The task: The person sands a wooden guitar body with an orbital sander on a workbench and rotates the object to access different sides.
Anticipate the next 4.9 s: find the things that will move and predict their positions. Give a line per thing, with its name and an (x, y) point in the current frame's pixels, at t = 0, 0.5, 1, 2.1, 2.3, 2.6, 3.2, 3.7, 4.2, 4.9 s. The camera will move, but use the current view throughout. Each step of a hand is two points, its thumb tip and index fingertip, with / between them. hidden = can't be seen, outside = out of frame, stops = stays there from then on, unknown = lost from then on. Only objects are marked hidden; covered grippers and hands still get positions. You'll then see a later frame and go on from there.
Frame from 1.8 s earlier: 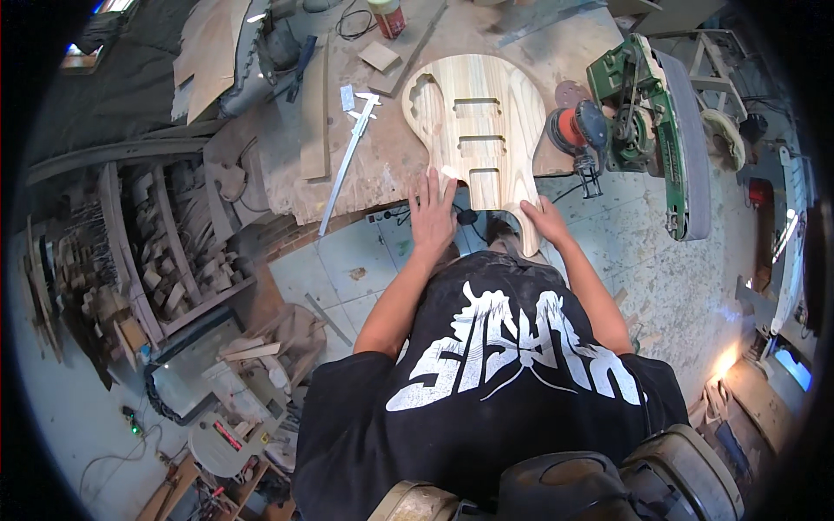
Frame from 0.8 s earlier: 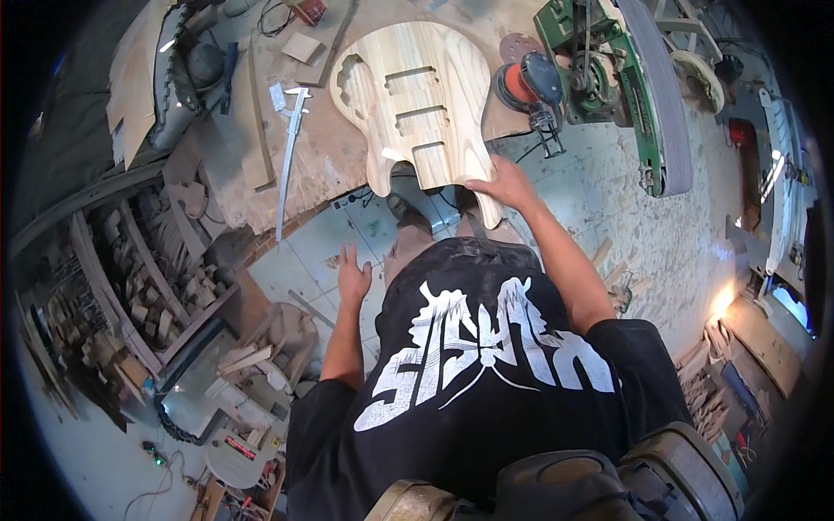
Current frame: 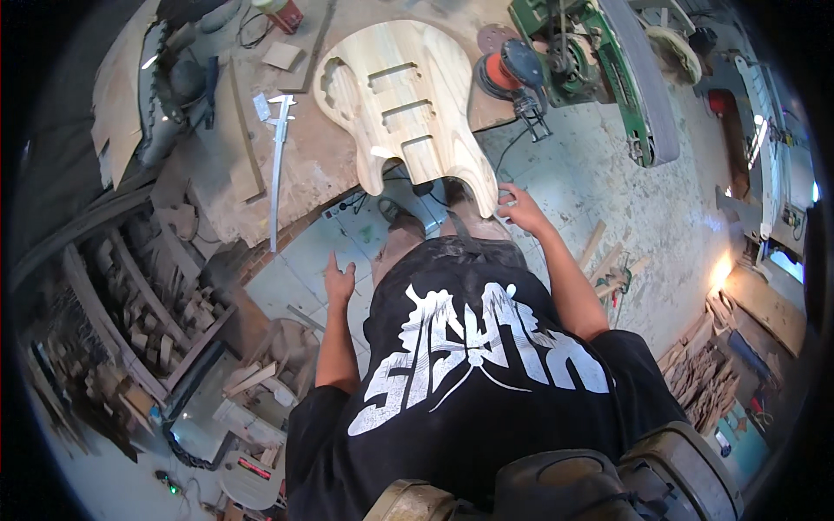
pale wooden guitar body: (401, 102) (401, 102) (405, 98) (425, 102) (423, 104) (421, 107) (425, 107) stops
orange and black orbital sander: (508, 70) (508, 70) (504, 70) (571, 206) (533, 242) (472, 242) (440, 208) (433, 196) (434, 201) (426, 204)
left hand: (352, 263)/(333, 251) (372, 190)/(356, 189) (390, 172)/(369, 178) (432, 197)/(412, 192) (406, 188)/(398, 191) (367, 125)/(342, 101) (378, 133)/(350, 92) stops
right hand: (496, 216)/(496, 187) (505, 193)/(502, 174) (504, 77)/(509, 35) (573, 221)/(610, 185) (537, 262)/(571, 226) (484, 260)/(510, 220) (449, 225)/(473, 186) (442, 210)/(468, 171) (443, 214)/(460, 175) (437, 214)/(454, 175)

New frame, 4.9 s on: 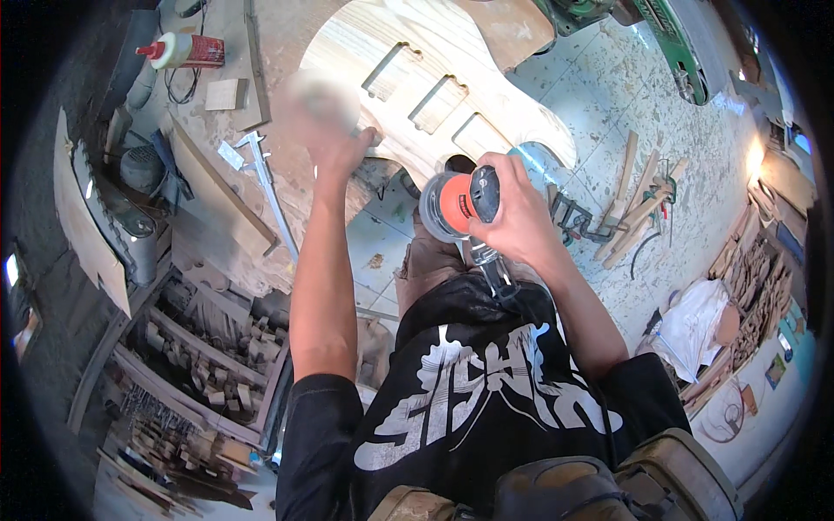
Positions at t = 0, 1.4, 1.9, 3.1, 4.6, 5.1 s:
orange and black orbital sander: (461, 203) (486, 215) (493, 209) (484, 204) (475, 204) (467, 200)
right hand: (479, 213)/(484, 162) (500, 230)/(502, 184) (511, 223)/(515, 175) (500, 218)/(504, 173) (489, 221)/(492, 172) (487, 220)/(489, 171)

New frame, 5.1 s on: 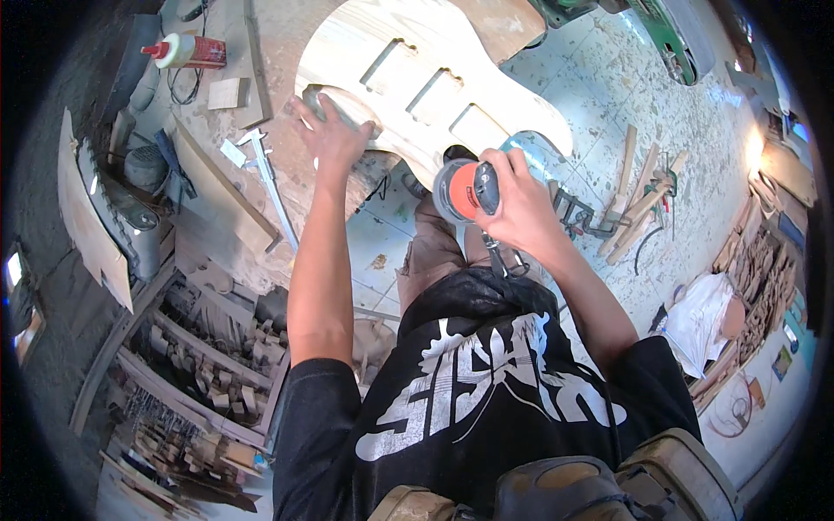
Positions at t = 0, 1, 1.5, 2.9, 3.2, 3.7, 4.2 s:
pale wooden guitar body: (416, 81) (414, 81) (414, 80) hidden (413, 83) (408, 83) (396, 103)
orange and black orbital sander: (467, 190) (463, 191) (470, 198) (477, 193) (504, 209) (551, 211) (576, 218)
right hand: (486, 209)/(486, 161) (482, 212)/(483, 161) (487, 215)/(487, 165) (495, 211)/(495, 164) (516, 224)/(520, 181) (560, 231)/(578, 189) (580, 236)/(608, 200)

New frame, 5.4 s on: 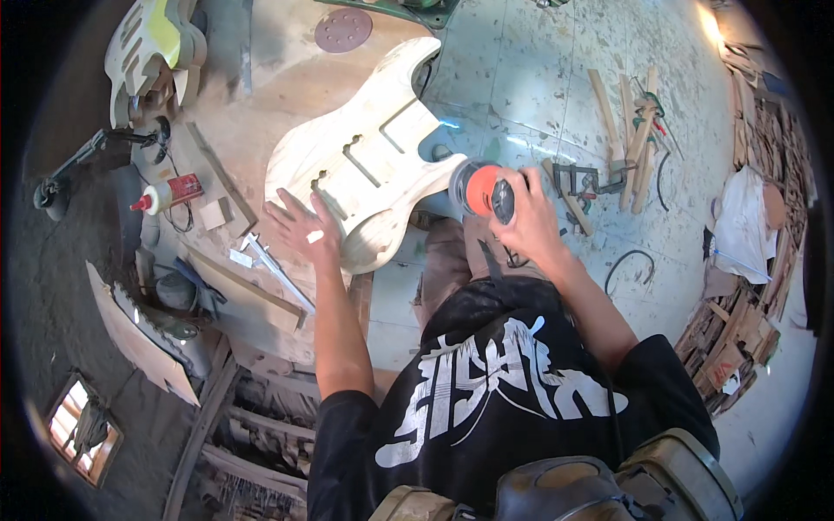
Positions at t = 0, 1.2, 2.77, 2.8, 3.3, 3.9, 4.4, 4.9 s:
orange and black orbital sander: (483, 190) (487, 170) (516, 132) (520, 134) (489, 167) (472, 180) (470, 181) (439, 187)
right hand: (498, 217)/(501, 174) (502, 185)/(507, 143) (520, 145)/(529, 109) (523, 149)/(532, 112) (504, 197)/(494, 159) (485, 211)/(467, 178) (483, 215)/(462, 186) (460, 223)/(425, 200)

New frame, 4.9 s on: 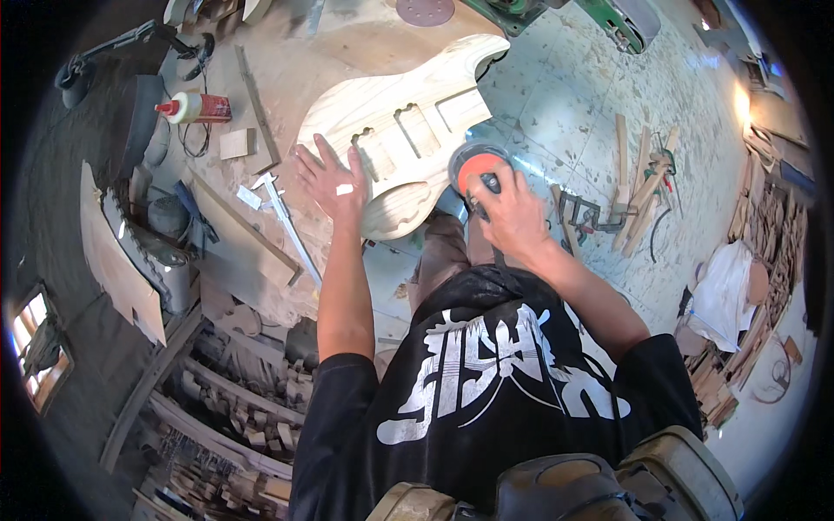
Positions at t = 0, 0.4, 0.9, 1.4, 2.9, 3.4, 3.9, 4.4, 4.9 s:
orange and black orbital sander: (481, 175) (469, 179) (474, 175) (465, 189) (522, 174) (512, 177) (505, 154) (560, 161) (603, 178)
right hand: (489, 214)/(467, 182) (482, 216)/(457, 186) (485, 217)/(456, 189) (482, 227)/(451, 199) (525, 209)/(521, 171) (520, 205)/(514, 168) (521, 166)/(507, 121) (571, 180)/(572, 131) (606, 197)/(629, 150)

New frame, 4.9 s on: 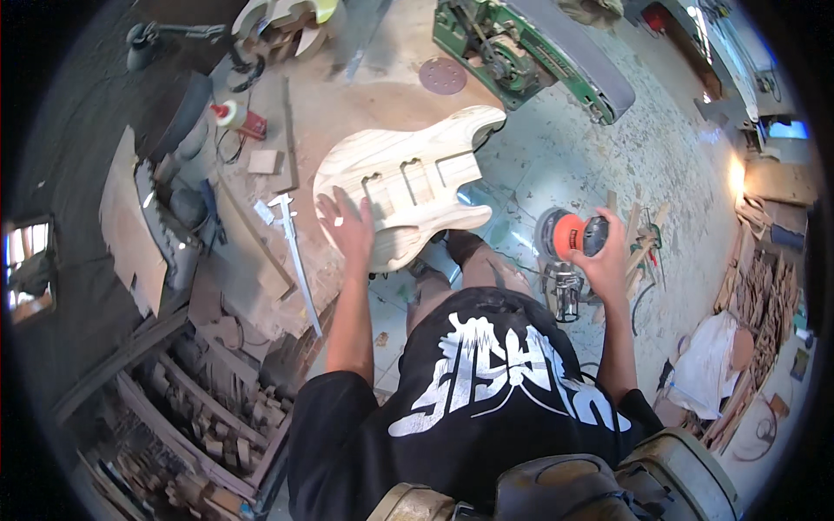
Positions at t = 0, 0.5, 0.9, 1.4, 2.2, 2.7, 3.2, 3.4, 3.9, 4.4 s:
pale wooden guitar body: (397, 190) (399, 184) (399, 184) (393, 197) (356, 172) (335, 182) (338, 189) (340, 188) (346, 199) (376, 217)
orange and black orbital sander: (572, 234) (569, 230) (557, 190) (560, 169) (543, 150) (539, 151) (531, 147) (527, 143) (525, 141) (534, 138)
left hand: (366, 201)/(335, 187) (435, 271)/(433, 276) (453, 232)/(454, 239) (440, 229)/(448, 232) (333, 215)/(353, 205) (282, 223)/(294, 215) (290, 243)/(294, 229) (294, 241)/(298, 227) (312, 258)/(320, 238) (400, 278)/(407, 269)
right hand: (574, 251)/(597, 209) (574, 246)/(602, 203) (565, 207)/(585, 158) (571, 183)/(566, 137) (553, 157)/(543, 114) (547, 158)/(538, 116) (542, 153)/(530, 112) (538, 149)/(526, 107) (536, 147)/(523, 106) (547, 141)/(532, 101)

